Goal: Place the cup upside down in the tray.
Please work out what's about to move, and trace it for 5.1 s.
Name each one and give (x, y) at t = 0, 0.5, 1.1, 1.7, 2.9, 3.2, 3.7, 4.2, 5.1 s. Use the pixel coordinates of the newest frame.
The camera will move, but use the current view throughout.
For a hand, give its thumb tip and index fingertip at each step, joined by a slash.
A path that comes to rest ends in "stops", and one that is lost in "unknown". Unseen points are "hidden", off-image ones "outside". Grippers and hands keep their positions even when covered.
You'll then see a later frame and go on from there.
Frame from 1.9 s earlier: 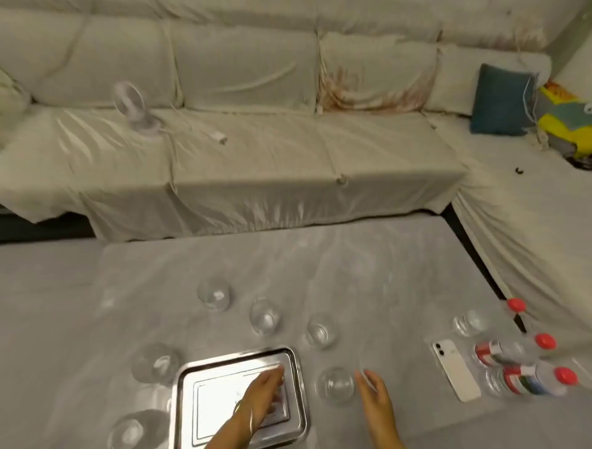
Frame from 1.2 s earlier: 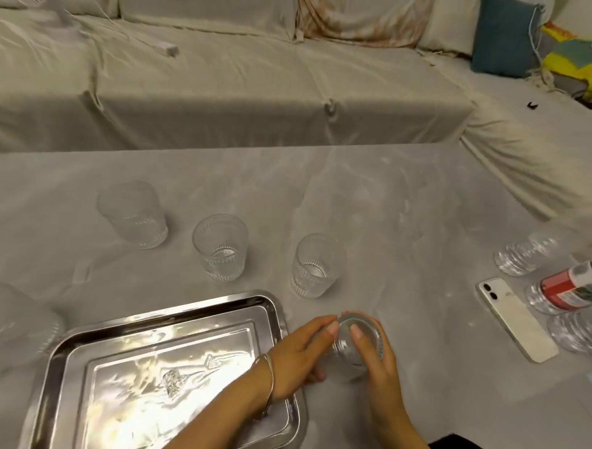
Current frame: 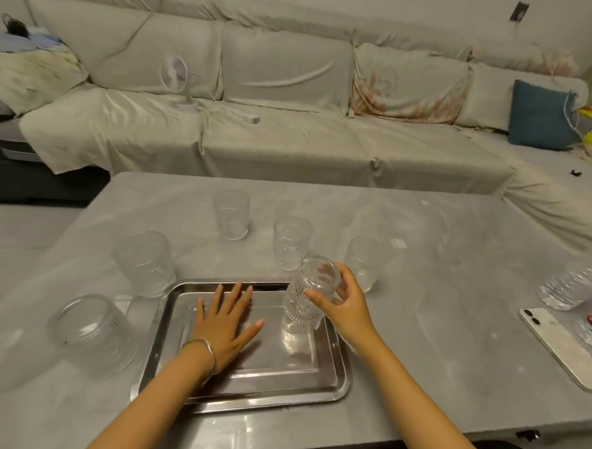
clear ribbed glass cup: (291, 243) (291, 243) (292, 240) (282, 203) (252, 293) (258, 296) (260, 298) (255, 303) (255, 303)
clear ribbed glass cup: (92, 335) (92, 335) (92, 335) (92, 335) (92, 335) (92, 335) (92, 335) (92, 335) (95, 305)
left hand: (263, 323)/(245, 280) (262, 328)/(246, 287) (299, 238)/(278, 206) (288, 205)/(264, 185) (266, 311)/(244, 271) (271, 315)/(249, 274) (273, 316)/(251, 273) (185, 302)/(169, 241) (124, 311)/(81, 270)
right hand: (305, 296)/(320, 264) (298, 300)/(313, 268) (316, 230)/(313, 225) (311, 210)/(308, 206) (299, 273)/(302, 257) (299, 274)/(301, 259) (297, 275)/(300, 257) (251, 268)/(252, 246) (224, 288)/(226, 262)

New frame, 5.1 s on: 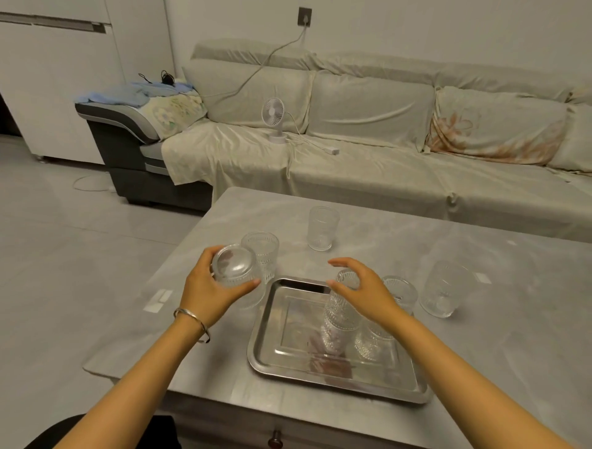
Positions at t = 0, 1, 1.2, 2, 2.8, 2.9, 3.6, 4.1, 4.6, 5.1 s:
clear ribbed glass cup: (238, 275) (308, 291) (308, 292) (308, 286) stops
clear ribbed glass cup: (261, 254) (261, 254) (261, 254) (261, 254) (253, 243) (256, 234) (304, 266) (298, 291) (302, 329) (301, 331)
left hand: (259, 282)/(234, 248) (325, 298)/(301, 264) (325, 299)/(302, 265) (276, 247)/(259, 225) (269, 247)/(243, 215) (267, 234)/(238, 203) (294, 252)/(306, 250) (302, 305)/(298, 269) (309, 348)/(302, 301) (299, 327)/(299, 303)
right hand: (327, 281)/(327, 261) (354, 290)/(355, 271) (353, 291)/(355, 272) (334, 276)/(332, 260) (312, 280)/(311, 267) (314, 272)/(314, 257) (329, 242)/(325, 218) (314, 275)/(307, 250) (308, 317)/(309, 291) (309, 316)/(308, 299)

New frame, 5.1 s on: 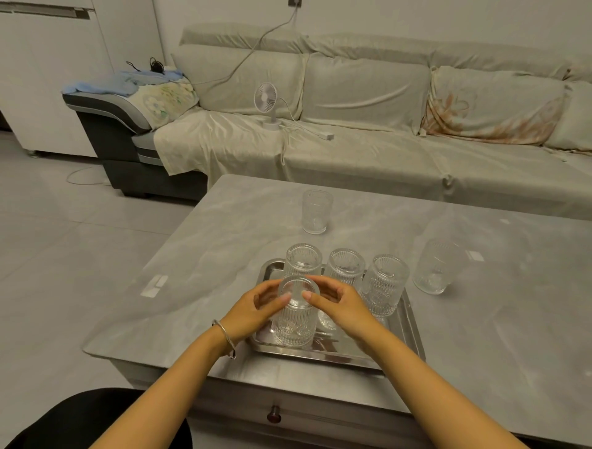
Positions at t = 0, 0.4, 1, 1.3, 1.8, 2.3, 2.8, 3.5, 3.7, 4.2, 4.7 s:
clear ribbed glass cup: (316, 212) (316, 212) (316, 212) (317, 210) (323, 192) (354, 194) (368, 264) (349, 313) stops
left hand: (293, 304)/(292, 283) (289, 291)/(289, 279) (304, 203)/(293, 201) (329, 205)/(309, 187) (328, 185)/(309, 176) (340, 201)/(329, 192) (318, 257)/(318, 240) (319, 276)/(314, 251) (319, 276)/(314, 252) (321, 268)/(320, 248) (388, 237)/(386, 223)
right hand: (302, 295)/(301, 279) (308, 286)/(307, 274) (344, 200)/(341, 205) (338, 198)/(333, 207) (346, 185)/(338, 193) (378, 186)/(361, 183) (387, 257)/(384, 226) (339, 310)/(348, 271) (334, 315)/(344, 273) (343, 302)/(350, 265) (441, 249)/(455, 227)

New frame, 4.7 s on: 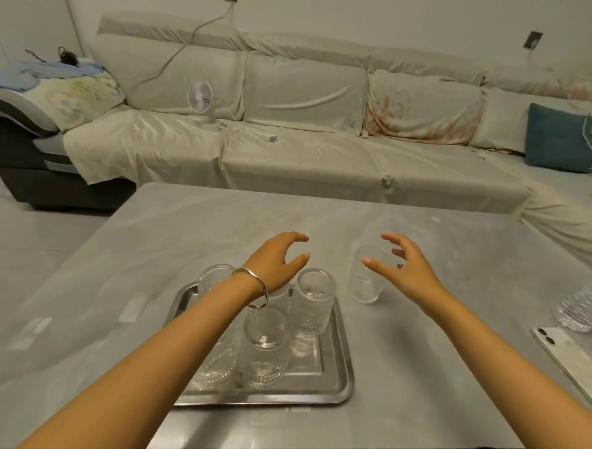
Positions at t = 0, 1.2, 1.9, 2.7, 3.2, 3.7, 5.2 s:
clear ribbed glass cup: (371, 274) (313, 219) (334, 315) (317, 350) (317, 354) (304, 357) (304, 357)
left hand: (309, 252)/(308, 236) (300, 212)/(304, 199) (295, 289)/(297, 260) (279, 327)/(273, 285) (258, 332)/(236, 264) (227, 372)/(194, 281) (209, 363)/(182, 273)
right hand: (364, 260)/(379, 234) (336, 230)/(328, 218) (328, 322)/(335, 273) (299, 360)/(324, 313) (301, 372)/(330, 303) (305, 375)/(332, 287) (286, 382)/(324, 285)

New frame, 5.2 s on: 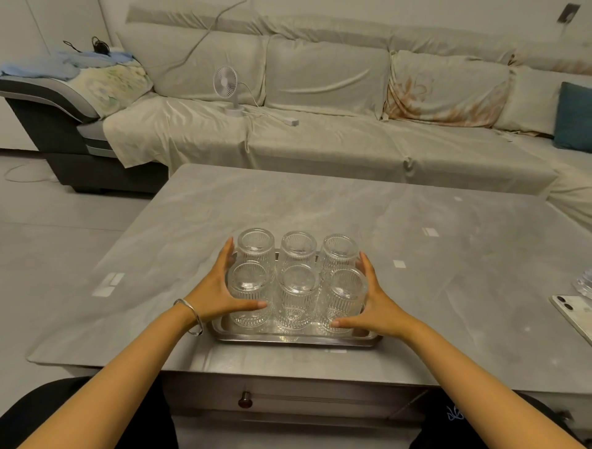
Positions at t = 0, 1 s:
left hand: (265, 305)/(235, 235) (299, 311)/(300, 247)
right hand: (329, 324)/(358, 248) (325, 317)/(314, 256)

